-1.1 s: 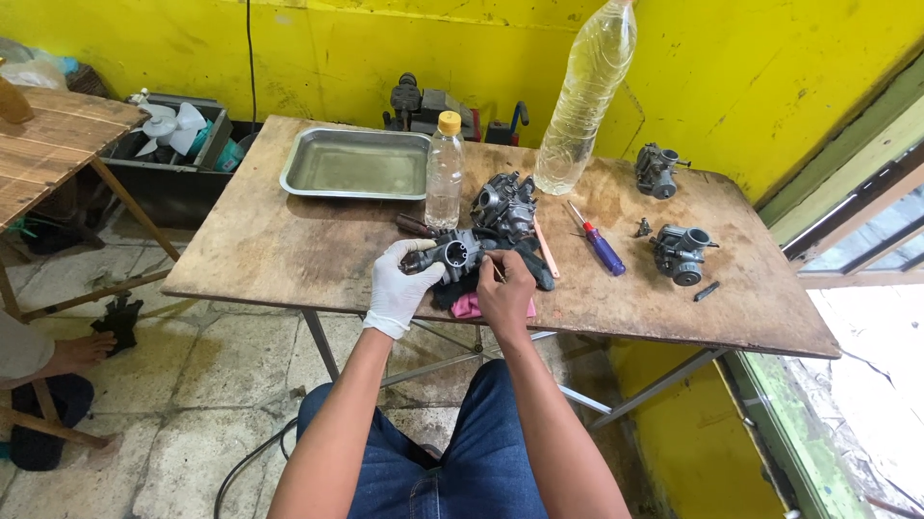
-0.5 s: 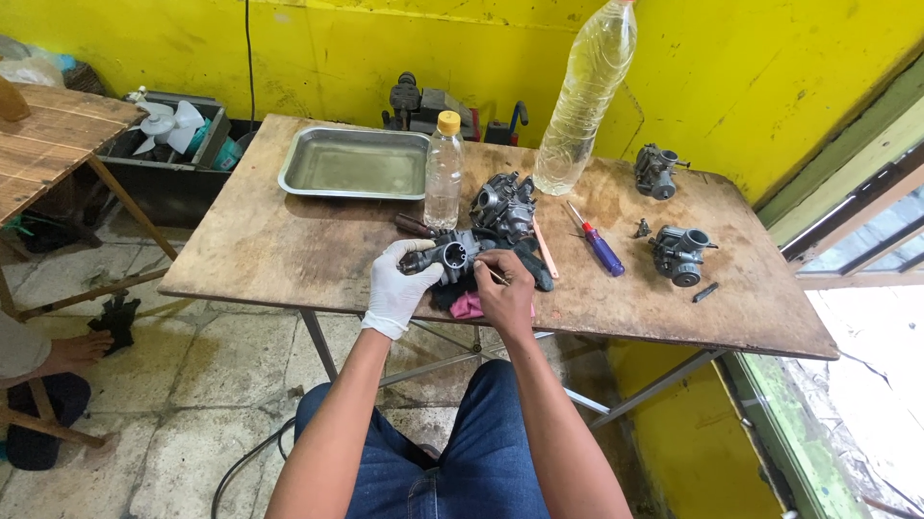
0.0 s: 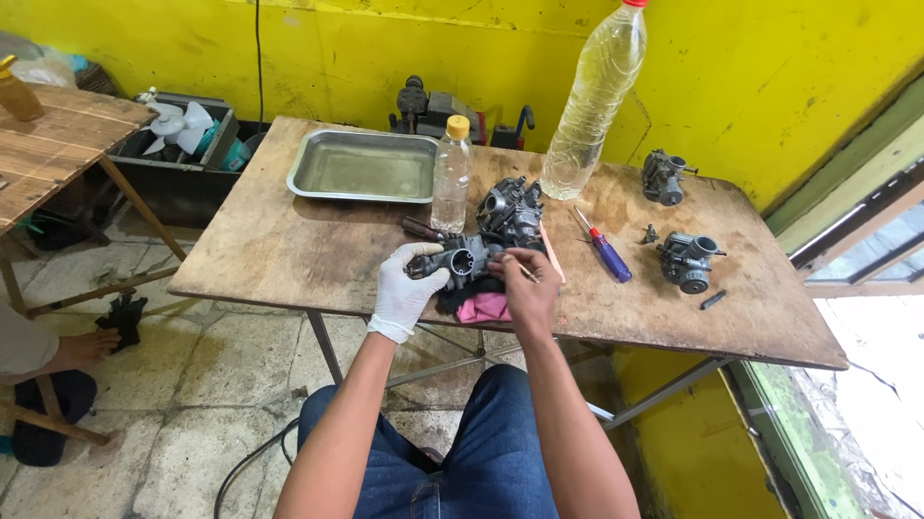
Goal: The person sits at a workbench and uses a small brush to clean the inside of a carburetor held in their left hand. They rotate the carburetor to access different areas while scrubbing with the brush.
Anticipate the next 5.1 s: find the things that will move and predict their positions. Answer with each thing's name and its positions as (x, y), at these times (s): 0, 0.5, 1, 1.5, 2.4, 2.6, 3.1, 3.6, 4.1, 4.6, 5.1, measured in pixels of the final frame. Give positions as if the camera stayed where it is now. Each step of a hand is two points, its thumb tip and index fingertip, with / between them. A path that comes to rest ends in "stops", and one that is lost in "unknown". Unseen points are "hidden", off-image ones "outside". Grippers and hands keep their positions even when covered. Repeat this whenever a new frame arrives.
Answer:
small thin brush: (523, 270) (540, 250) (536, 271) (526, 268) (528, 258) (529, 258) (525, 263) (533, 265) (524, 270) stops
left hand: (447, 271)/(437, 244) (450, 273)/(442, 246) (452, 281)/(448, 254) (452, 280)/(448, 255) (452, 281)/(449, 255) (452, 281)/(450, 256) (453, 282)/(450, 257) (452, 281)/(448, 256) (451, 283)/(447, 257) (441, 273)/(424, 215) (445, 274)/(425, 215)

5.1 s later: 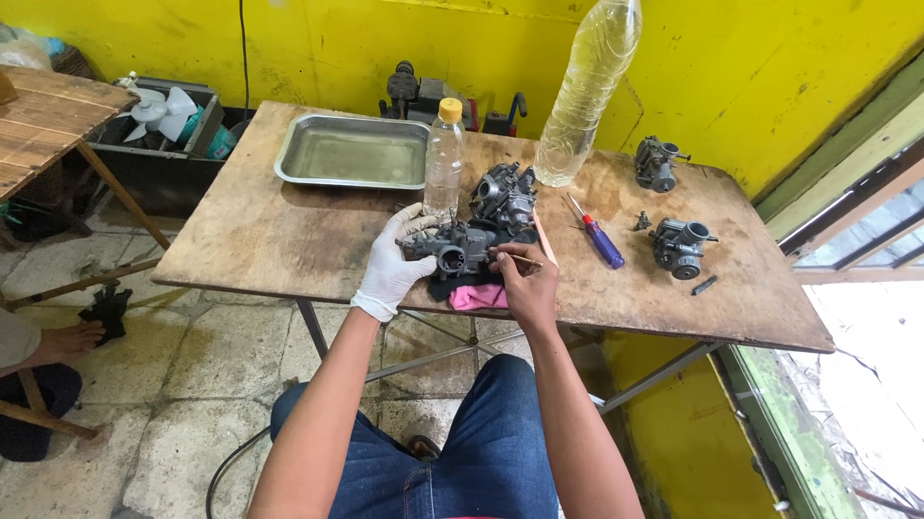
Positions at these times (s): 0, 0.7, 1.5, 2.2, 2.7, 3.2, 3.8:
right hand: (500, 254)/(499, 244) (504, 258)/(490, 236) (531, 253)/(518, 228) (515, 261)/(506, 244) (522, 262)/(527, 238) (515, 263)/(514, 246) (498, 252)/(502, 236)

